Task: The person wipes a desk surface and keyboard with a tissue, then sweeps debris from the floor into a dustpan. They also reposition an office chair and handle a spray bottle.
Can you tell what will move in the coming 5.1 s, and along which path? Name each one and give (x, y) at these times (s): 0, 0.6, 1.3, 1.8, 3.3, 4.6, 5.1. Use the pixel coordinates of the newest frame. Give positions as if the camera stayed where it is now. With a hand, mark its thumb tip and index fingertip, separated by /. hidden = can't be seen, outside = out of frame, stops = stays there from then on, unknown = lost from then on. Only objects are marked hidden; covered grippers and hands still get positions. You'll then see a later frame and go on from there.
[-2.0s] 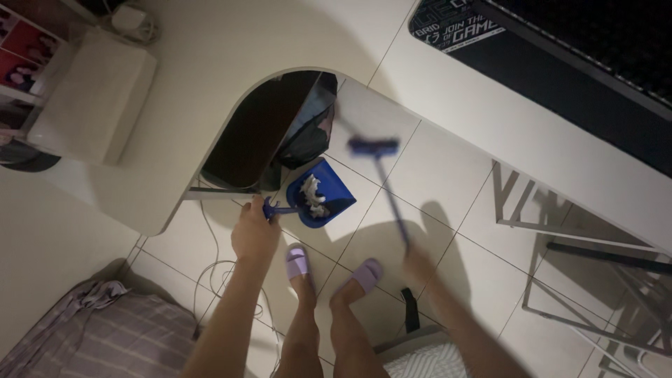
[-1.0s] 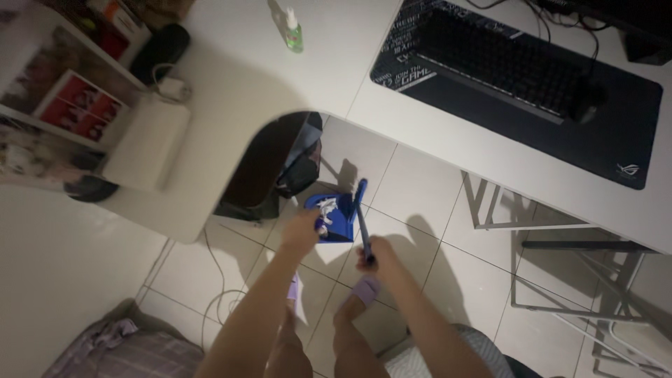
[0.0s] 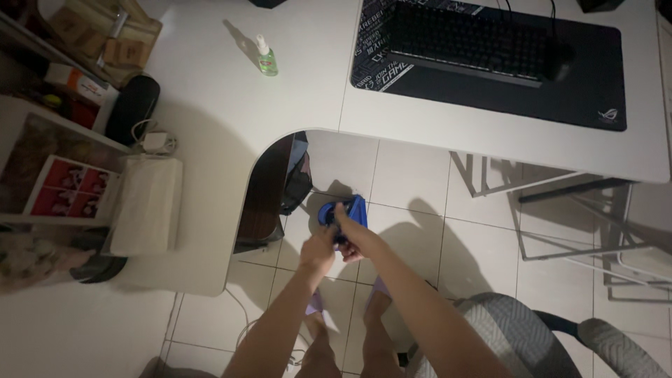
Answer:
blue long-handled dustpan: (339, 217) (349, 226) (366, 226) stops
gray office chair: (509, 338) (509, 338) (509, 338) outside outside outside (599, 368)
left hand: (330, 238)/(335, 229) (331, 220)/(331, 203) (609, 325)/(614, 296) outside outside outside (370, 218)/(333, 178)
right hand: (341, 203)/(336, 241) (384, 213)/(379, 222) outside outside outside outside (474, 292)/(497, 253)

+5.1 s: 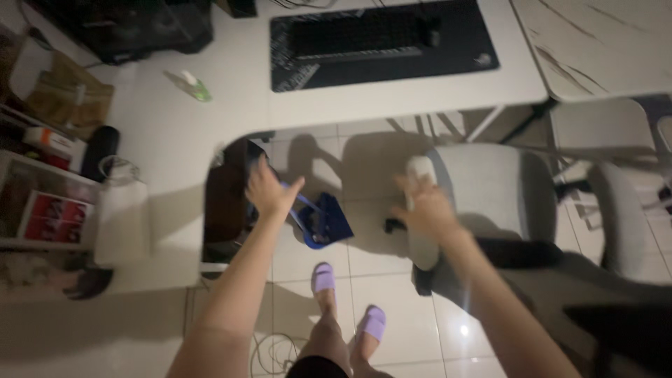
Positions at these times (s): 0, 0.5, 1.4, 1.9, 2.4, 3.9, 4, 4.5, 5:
blue broom: (307, 204) (317, 205) (310, 277) (299, 312) (285, 325) (288, 308) stops
blue long-handled dustpan: (323, 222) (325, 222) (320, 279) (311, 317) (303, 327) (303, 299) stops
gray office chair: (520, 247) (493, 232) (517, 270) (517, 270) (517, 270) (580, 267) (566, 260) (541, 260) (473, 254)
left hand: (306, 184)/(267, 159) (310, 195)/(300, 183) (291, 277)/(286, 279) (272, 339)/(266, 335) (260, 367)/(239, 362) (586, 358)/(589, 296) (563, 344)/(567, 285) (463, 298)/(467, 260) (401, 307)/(410, 263)
right hand: (396, 212)/(402, 175) (377, 212)/(376, 183) (426, 237)/(416, 209) (414, 269)/(400, 239) (403, 275)/(390, 248) outside outside outside (620, 293)/(578, 281)

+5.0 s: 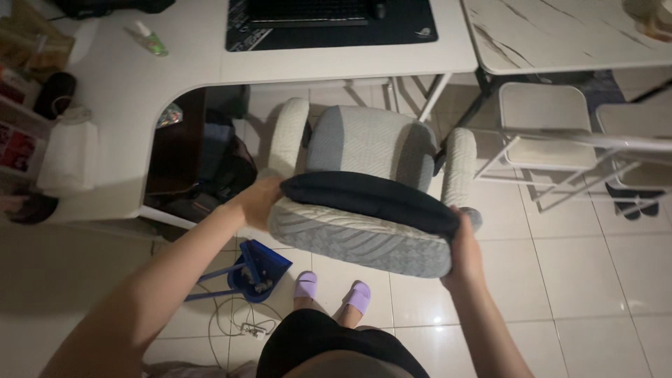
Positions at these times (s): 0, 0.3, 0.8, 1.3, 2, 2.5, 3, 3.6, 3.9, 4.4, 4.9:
gray office chair: (368, 194) (338, 183) (310, 168) (312, 141) (319, 160) (334, 156) (352, 146) (358, 139) (345, 147) stops
small green spray bottle: (152, 40) (152, 40) (152, 40) (152, 40) (152, 40) (152, 40) (152, 40) (152, 40) (152, 40) (159, 46) (165, 45)
left hand: (290, 231)/(302, 194) (267, 221)/(265, 182) (237, 206)/(228, 173) (239, 176)/(223, 132) (216, 108)/(228, 125) (234, 103)/(209, 122) (249, 89)/(225, 107) (246, 71)/(231, 96) (186, 55)/(165, 67) (170, 47)/(149, 40) (170, 43)/(167, 44)
right hand: (459, 210)/(436, 206) (421, 192)/(397, 193) (355, 215)/(366, 165) (352, 170)/(358, 122) (387, 117)/(382, 128) (396, 97)/(392, 111) (409, 80)/(404, 90) (406, 67)/(402, 74) (349, 26)/(351, 28) (215, 2)/(219, 4) (225, 37)/(231, 39)

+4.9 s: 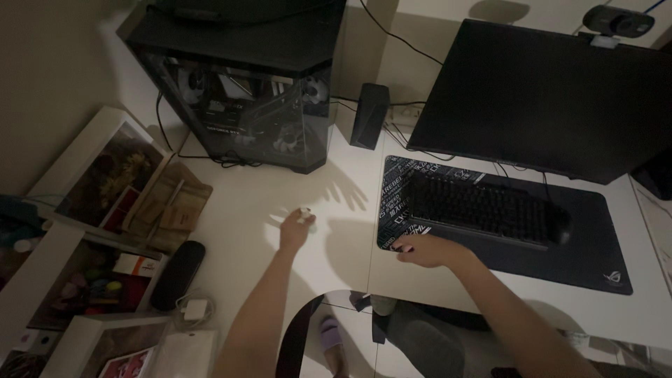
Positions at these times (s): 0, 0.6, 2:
small green spray bottle: (304, 215) (260, 210) outside
left hand: (313, 216)/(306, 211) (261, 195)/(260, 190) outside
right hand: (398, 257)/(395, 246) (359, 254)/(351, 229) outside

